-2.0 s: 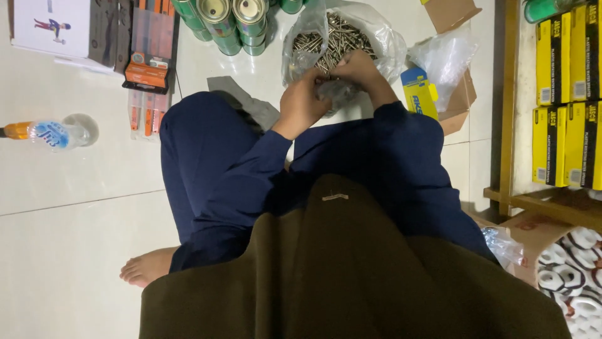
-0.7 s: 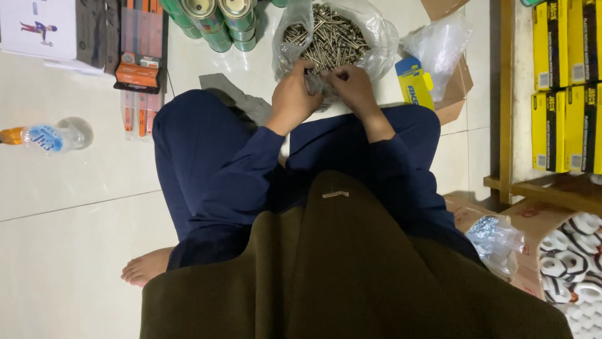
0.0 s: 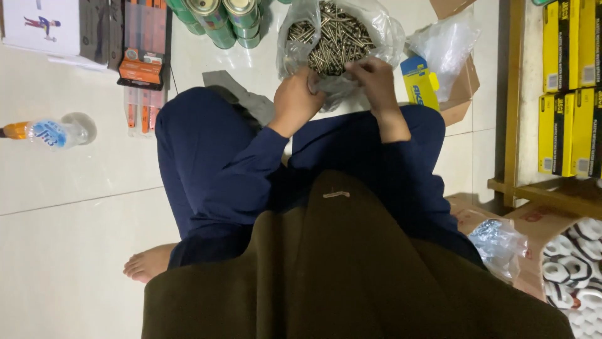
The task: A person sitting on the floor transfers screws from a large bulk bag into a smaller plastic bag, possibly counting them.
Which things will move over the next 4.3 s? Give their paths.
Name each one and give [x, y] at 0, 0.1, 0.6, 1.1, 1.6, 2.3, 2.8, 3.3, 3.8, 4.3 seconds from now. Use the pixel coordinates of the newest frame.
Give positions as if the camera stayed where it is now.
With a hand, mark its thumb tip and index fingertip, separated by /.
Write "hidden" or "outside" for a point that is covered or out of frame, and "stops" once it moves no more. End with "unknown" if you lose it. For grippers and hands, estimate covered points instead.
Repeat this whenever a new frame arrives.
small clear plastic bag: [329, 92] [332, 92] [326, 93] [325, 96] [327, 96] [347, 107] stops
large clear bag of screws: [338, 41] [338, 41] [338, 41] [338, 41] [338, 41] [339, 43] [338, 47] [342, 38] [350, 42] [337, 43]
left hand: [318, 95]/[314, 85] [315, 96]/[310, 93] [316, 99]/[303, 63] [314, 98]/[295, 59] [312, 92]/[310, 91] [290, 48]/[285, 40] [278, 45]/[260, 37] [309, 5]/outside [314, 19]/outside [294, 65]/[294, 55]
right hand: [348, 66]/[350, 70] [335, 61]/[335, 61] [317, 68]/[318, 70] [320, 84]/[327, 77] [327, 96]/[330, 90] [386, 55]/[386, 49] [429, 30]/[425, 28] [386, 26]/outside [409, 11]/outside [347, 85]/[364, 64]

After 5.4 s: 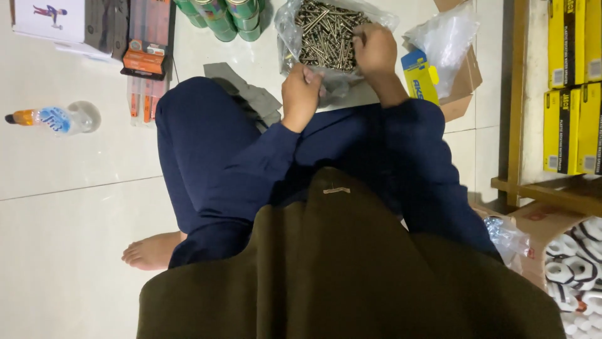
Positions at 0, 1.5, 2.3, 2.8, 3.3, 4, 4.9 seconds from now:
small clear plastic bag: [333, 89] [309, 87] [313, 85] [318, 83] stops
left hand: [318, 76]/[312, 82] [310, 82]/[307, 81] [307, 81]/[306, 82] [309, 72]/[313, 70] [312, 73]/[313, 75] [312, 68]/[312, 71] [319, 92]/[310, 81]
right hand: [359, 40]/[356, 33] [317, 46]/[310, 46] [355, 38]/[351, 38] [341, 49]/[341, 47] [323, 58]/[330, 63] [334, 69]/[338, 57] [344, 62]/[343, 59]

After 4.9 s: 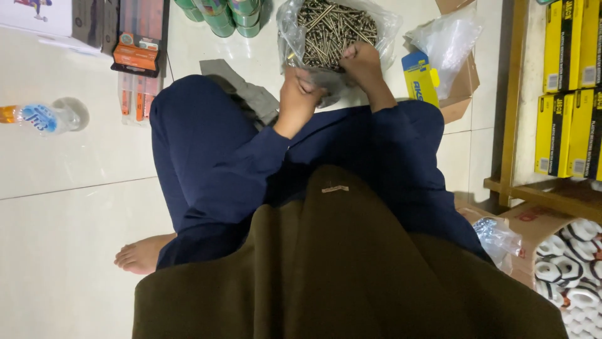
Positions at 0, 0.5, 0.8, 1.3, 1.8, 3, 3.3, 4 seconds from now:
left hand: [321, 92]/[311, 81] [324, 89]/[318, 73] [325, 90]/[320, 73] [320, 73]/[321, 73] [312, 72]/[312, 72] [313, 67]/[316, 66] stops
right hand: [345, 62]/[344, 59] [344, 66]/[345, 70] [359, 54]/[350, 54] [342, 88]/[340, 74] [325, 63]/[329, 62] [341, 52]/[337, 45] [331, 52]/[333, 49] [339, 56]/[341, 56]

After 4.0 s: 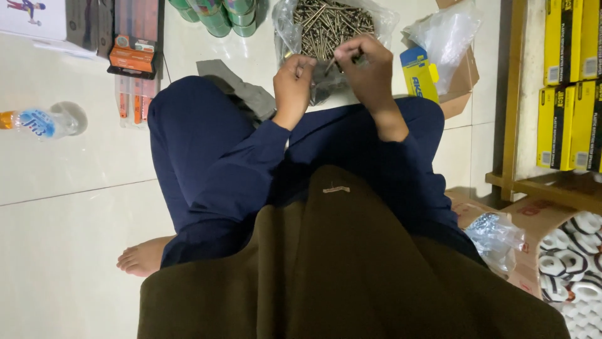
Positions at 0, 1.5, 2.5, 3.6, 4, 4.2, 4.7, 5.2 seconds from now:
left hand: [311, 66]/[314, 66] [315, 65]/[316, 66] [317, 93]/[314, 79] [312, 68]/[311, 71] [317, 81]/[302, 70] [315, 85]/[307, 70] [311, 67]/[311, 68] [312, 68]/[312, 68]
right hand: [337, 53]/[339, 54] [333, 62]/[334, 55] [337, 73]/[336, 67] [349, 56]/[344, 50] [322, 57]/[326, 61] [336, 49]/[337, 49] [334, 62]/[337, 56] [344, 68]/[355, 67]

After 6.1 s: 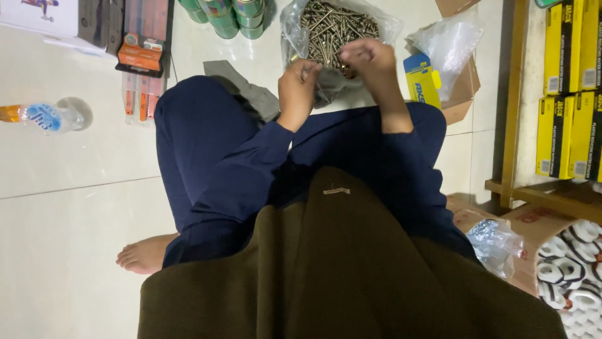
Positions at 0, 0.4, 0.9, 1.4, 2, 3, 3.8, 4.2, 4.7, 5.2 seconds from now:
right hand: [343, 56]/[343, 50] [339, 49]/[346, 52] [338, 68]/[344, 61] [340, 63]/[342, 60] [328, 35]/[330, 28] [328, 50]/[326, 44] [332, 65]/[333, 65] [344, 57]/[348, 55] [367, 61]/[354, 56] [335, 60]/[334, 57]

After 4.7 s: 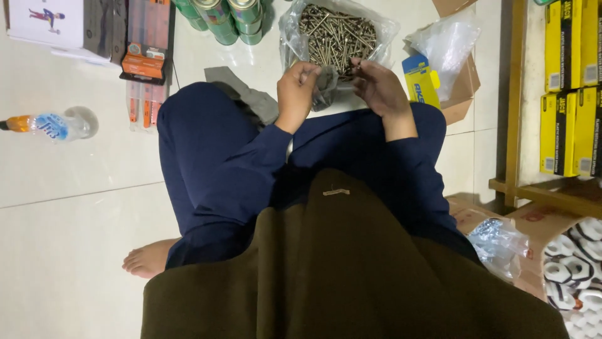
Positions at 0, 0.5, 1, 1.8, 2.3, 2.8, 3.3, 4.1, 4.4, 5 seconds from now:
small clear plastic bag: [324, 88] [324, 87] [326, 90] [322, 89] [319, 93] [316, 94] [319, 89] [303, 90] [310, 90] [279, 77]
left hand: [316, 73]/[317, 71] [316, 73]/[318, 72] [315, 78]/[317, 75] [315, 72]/[316, 71] [314, 85]/[321, 72] [301, 83]/[314, 66] [301, 79]/[307, 64] [287, 82]/[288, 78] [303, 83]/[306, 83] [261, 66]/[261, 66]
right hand: [366, 64]/[353, 58] [334, 63]/[332, 60] [342, 80]/[345, 78] [327, 75]/[332, 59] [340, 83]/[339, 83] [336, 88]/[333, 86] [341, 68]/[348, 65] [332, 82]/[332, 79] [323, 87]/[322, 84] [359, 75]/[360, 69]

